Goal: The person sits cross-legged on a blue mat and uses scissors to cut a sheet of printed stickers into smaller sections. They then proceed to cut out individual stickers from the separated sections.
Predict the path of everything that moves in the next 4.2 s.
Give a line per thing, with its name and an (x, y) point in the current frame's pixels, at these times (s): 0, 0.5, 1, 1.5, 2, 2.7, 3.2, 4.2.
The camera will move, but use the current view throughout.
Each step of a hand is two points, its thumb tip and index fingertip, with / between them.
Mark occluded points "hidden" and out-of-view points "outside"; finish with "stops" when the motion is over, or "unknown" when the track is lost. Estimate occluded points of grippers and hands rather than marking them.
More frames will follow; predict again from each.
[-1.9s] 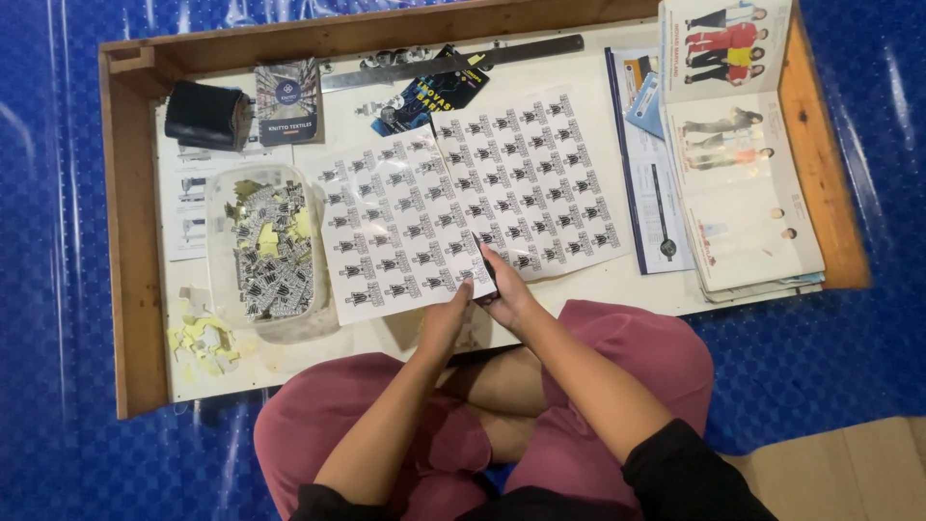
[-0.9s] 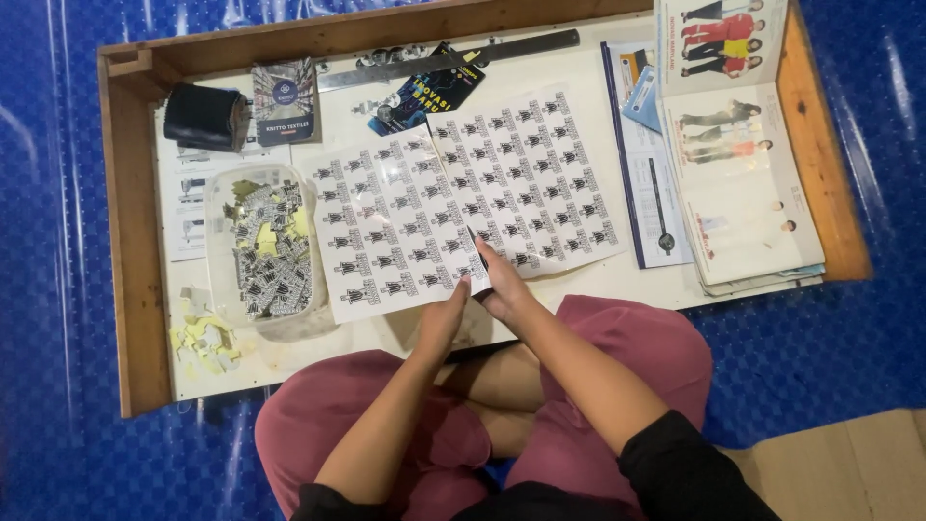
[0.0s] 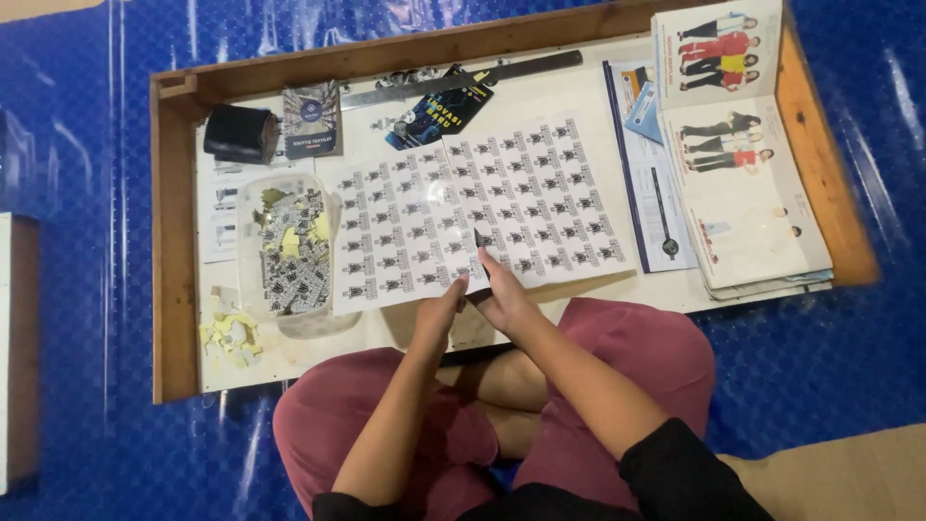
sticker sheet section with four rows of logos: (405, 232) (400, 242) stops
sticker sheet section with five rows of logos: (538, 205) (534, 224) (536, 221) (530, 218) (528, 215) (524, 208) (522, 202) (531, 218)
left hand: (469, 280)/(468, 310) (471, 296)/(466, 323) (472, 301)/(469, 320) (471, 301)/(468, 323) (472, 302)/(466, 324) (477, 298)/(469, 319) (476, 300)/(469, 325) (461, 298)/(463, 327)
right hand: (483, 249)/(465, 256) (481, 259)/(461, 266) (485, 259)/(468, 269) (483, 256)/(465, 268) (477, 251)/(458, 265) (481, 248)/(465, 261) (479, 244)/(464, 256) (502, 236)/(492, 261)

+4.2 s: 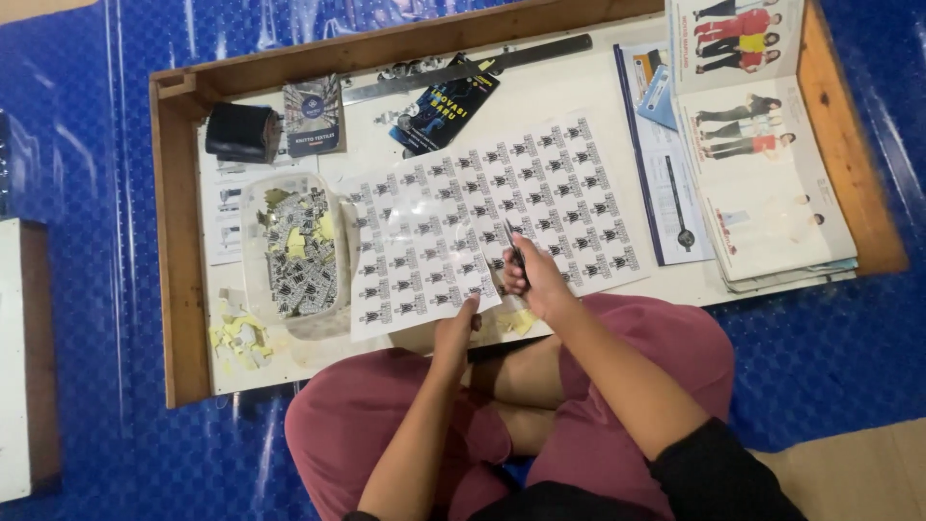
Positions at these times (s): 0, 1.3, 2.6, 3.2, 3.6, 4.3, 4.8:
small black scissors: (517, 255) (494, 261) (489, 255) (483, 253) (483, 259) (489, 254) (486, 249)
left hand: (477, 296)/(480, 326) (484, 301)/(487, 321) (498, 300)/(475, 319) (494, 297)/(474, 322) (493, 296)/(469, 314) (500, 295)/(470, 306) (496, 297)/(472, 330)
right hand: (519, 231)/(509, 258) (490, 241)/(486, 266) (479, 238)/(480, 259) (483, 239)/(465, 253) (479, 242)/(467, 256) (486, 241)/(480, 258) (477, 231)/(484, 252)

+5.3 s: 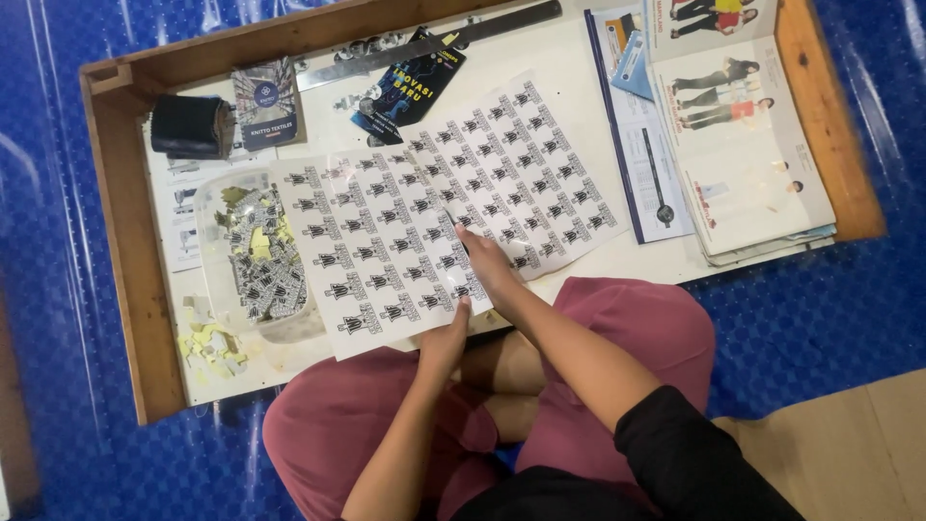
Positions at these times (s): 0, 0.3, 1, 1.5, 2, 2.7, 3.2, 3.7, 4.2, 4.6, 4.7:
small black scissors: (460, 237) (458, 236) (451, 242) (454, 217) (455, 244) (458, 250) (465, 235) stops
sticker sheet section with five rows of logos: (512, 179) (511, 179) (502, 186) (509, 191) (513, 197) (520, 203) (532, 194) stops
left hand: (478, 286)/(449, 314) (475, 288)/(451, 319) (469, 295)/(442, 313) (456, 293)/(439, 318) (458, 289)/(442, 314) (466, 287)/(436, 296) (478, 289)/(448, 299) (480, 291)/(451, 294) stops
right hand: (456, 222)/(465, 238) (448, 219)/(457, 240) (445, 232)/(439, 251) (457, 208)/(454, 235) (457, 233)/(453, 261) (455, 237)/(446, 251) (468, 232)/(452, 241) (469, 230)/(466, 251) stops

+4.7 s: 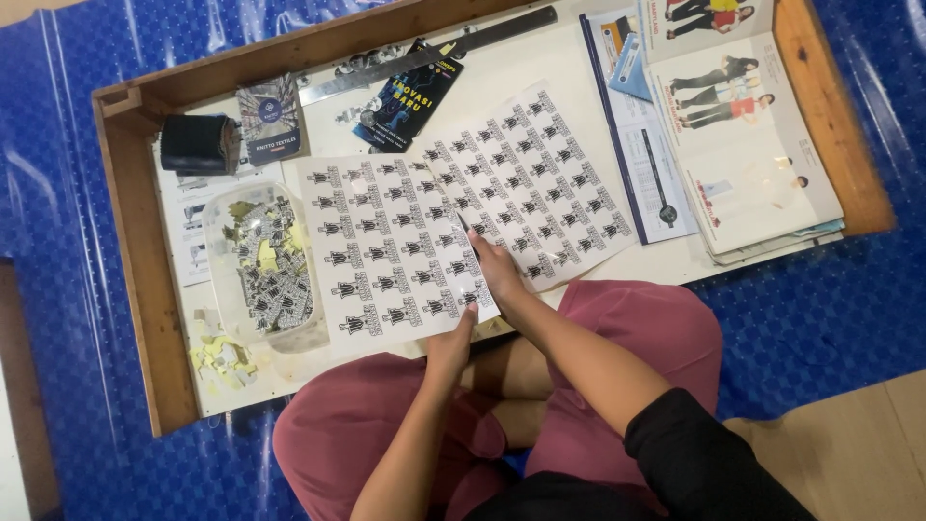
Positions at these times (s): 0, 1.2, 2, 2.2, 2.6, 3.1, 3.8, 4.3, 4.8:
small black scissors: (470, 239) (469, 240) (468, 236) (469, 238) (469, 236) (479, 231) (475, 211) (467, 223) (503, 181)
sticker sheet section with four rows of logos: (388, 250) (389, 242) (388, 243) (390, 241) (390, 241) (372, 242) (386, 249) (385, 260) (369, 237)
sticker sheet section with five rows of logos: (528, 191) (530, 188) (528, 191) (529, 192) (527, 193) (512, 203) (548, 276) (560, 340) (517, 425)
left hand: (485, 298)/(454, 297) (481, 305)/(453, 297) (482, 297)/(455, 299) (485, 299)/(456, 302) (485, 298)/(460, 298) (465, 292)/(437, 291) (310, 257)/(319, 245) (332, 256)/(311, 256) (300, 256)/(302, 257)
right hand: (471, 234)/(464, 254) (468, 231)/(460, 248) (468, 229)/(458, 250) (468, 229)/(460, 249) (467, 225)/(462, 238) (487, 216)/(472, 236) (468, 223)/(473, 222) (467, 233)/(461, 216) (495, 186)/(488, 199)

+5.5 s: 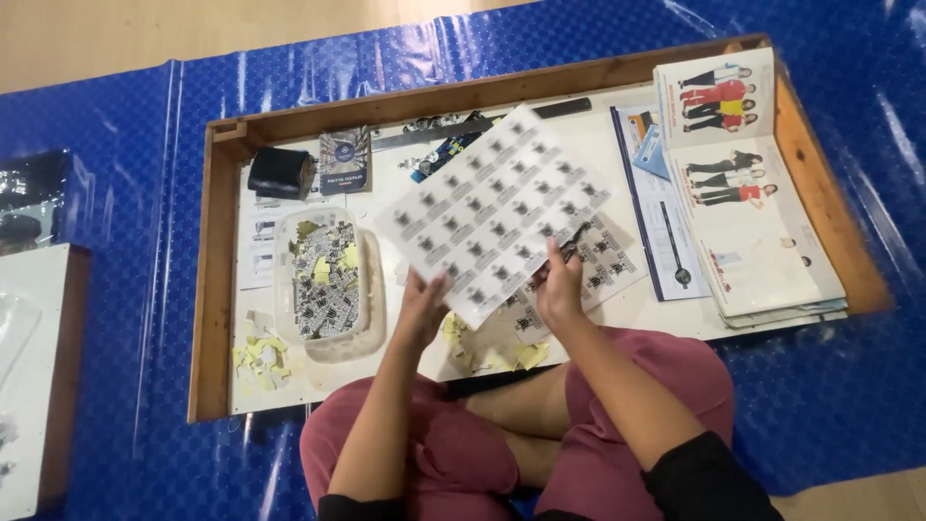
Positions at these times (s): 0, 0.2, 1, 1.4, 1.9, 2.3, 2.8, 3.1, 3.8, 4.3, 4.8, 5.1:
small black scissors: (556, 258) (553, 257) (494, 273) (509, 252) (620, 179) (564, 109) (580, 202) (609, 230) (621, 257) (574, 273) (560, 275) (512, 289)
sticker sheet section with four rows of logos: (493, 214) (481, 221) (342, 171) (369, 172) (384, 159) (368, 149) (355, 155) (433, 164) (496, 213) (488, 194) (406, 244) (373, 241)
sticker sheet section with five rows of logos: (567, 272) (567, 272) (543, 249) (549, 247) (618, 170) (549, 168) (570, 169) stops
left hand: (440, 278)/(425, 261) (440, 278)/(429, 263) (336, 263)/(322, 258) (361, 267)/(353, 260) (373, 249)/(372, 246) (371, 238)/(365, 230) (370, 242)/(366, 234) (403, 254)/(392, 240) (450, 300)/(429, 270) (354, 279)/(414, 234) (488, 267)/(478, 293) (466, 281)/(451, 275)
right hand: (556, 242)/(554, 246) (567, 228)/(556, 242) (488, 287)/(507, 274) (511, 258)/(517, 257) (617, 167)/(614, 170) (550, 108)/(554, 114) (579, 176)/(573, 183) (613, 209)/(604, 210) (597, 243)/(605, 250) (573, 246)/(575, 257) (538, 270)/(547, 278) (521, 284)/(499, 301)

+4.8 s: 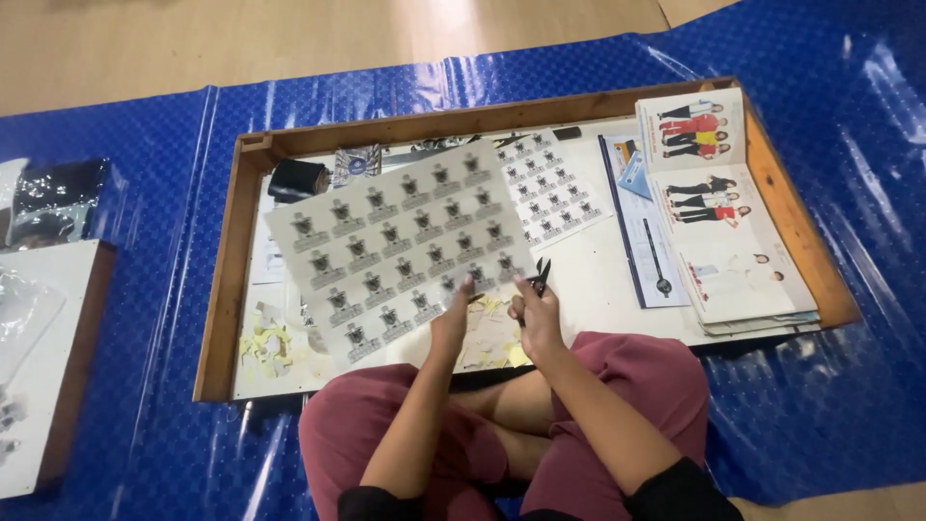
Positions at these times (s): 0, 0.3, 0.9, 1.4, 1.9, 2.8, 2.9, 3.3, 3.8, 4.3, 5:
small black scissors: (538, 281) (495, 293) (507, 295) (508, 295) (513, 296) (515, 293) (515, 293) (516, 290) (506, 289) (511, 284) (514, 286)
sticker sheet section with four rows of logos: (401, 249) (371, 246) (394, 247) (395, 246) (402, 246) (411, 244) (412, 246) (407, 249) (394, 248) (410, 246) (415, 246)
left hand: (473, 272)/(464, 301) (454, 286)/(440, 282) (477, 301)/(464, 303) (483, 298)/(466, 301) (488, 295)/(482, 307) (491, 298)/(485, 309) (495, 294)/(488, 307) (497, 296)/(489, 308) (481, 300)/(478, 318) (492, 305)/(480, 310) (493, 307)/(485, 325)
right hand: (518, 276)/(526, 283) (503, 288)/(483, 305) (512, 279)/(501, 310) (513, 278)/(506, 309) (517, 276)/(512, 308) (518, 278)/(517, 312) (518, 277)/(515, 311) (520, 272)/(507, 288) (511, 283)/(515, 299) (517, 281)/(515, 309) (519, 278)/(514, 310)

